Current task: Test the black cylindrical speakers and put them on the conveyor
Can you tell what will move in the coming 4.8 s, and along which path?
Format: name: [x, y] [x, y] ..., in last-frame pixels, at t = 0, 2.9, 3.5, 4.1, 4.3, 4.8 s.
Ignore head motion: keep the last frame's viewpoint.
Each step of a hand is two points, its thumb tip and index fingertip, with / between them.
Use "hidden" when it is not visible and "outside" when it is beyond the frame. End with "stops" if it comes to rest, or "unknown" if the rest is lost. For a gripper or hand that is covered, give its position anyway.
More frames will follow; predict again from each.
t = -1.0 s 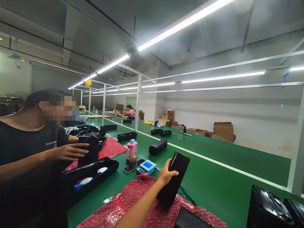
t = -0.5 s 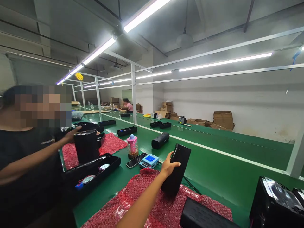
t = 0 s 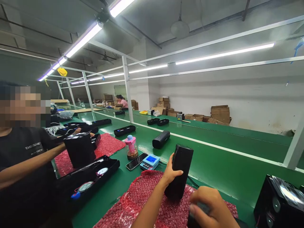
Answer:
black cylindrical speaker: [179, 173] [151, 142] [180, 149] [187, 150] [183, 150] [171, 152]
black cylindrical speaker: [197, 215] [181, 157] stops
right hand: [188, 210]/[185, 210] [163, 148]/[161, 136] [193, 148]/[188, 141] [195, 150]/[195, 143] [190, 149]/[193, 141] [173, 154]/[173, 143]

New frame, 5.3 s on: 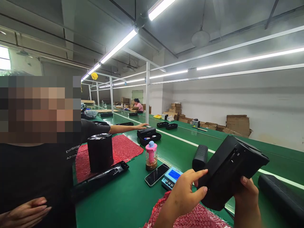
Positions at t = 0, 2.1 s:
black cylindrical speaker: [230, 173] [188, 178]
left hand: [205, 191]/[208, 171] [194, 217]/[181, 184]
right hand: [241, 174]/[234, 158] [194, 179]/[194, 175]

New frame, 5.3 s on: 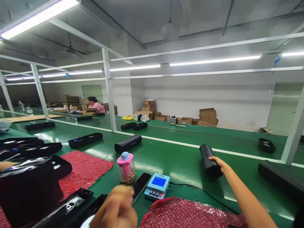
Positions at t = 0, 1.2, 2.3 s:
black cylindrical speaker: [210, 161] [175, 177] [179, 175]
left hand: [119, 191]/[126, 206] [176, 172]/[160, 156] [178, 171]/[165, 156]
right hand: [208, 158]/[208, 162] [175, 183]/[175, 161] [180, 184]/[180, 161]

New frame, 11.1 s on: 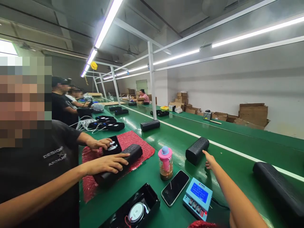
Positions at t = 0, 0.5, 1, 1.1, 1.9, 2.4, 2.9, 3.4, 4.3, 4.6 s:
black cylindrical speaker: [197, 151] [202, 152] outside outside outside outside outside outside outside outside

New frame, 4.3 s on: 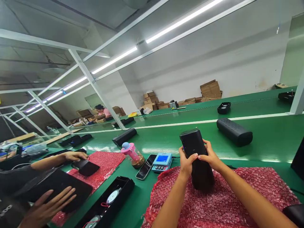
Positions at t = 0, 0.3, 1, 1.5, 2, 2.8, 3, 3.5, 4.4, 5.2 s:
left hand: [196, 154]/[187, 146] [193, 150]/[187, 145] [190, 149]/[187, 144] [191, 148]/[187, 144] [191, 150]/[186, 145] stops

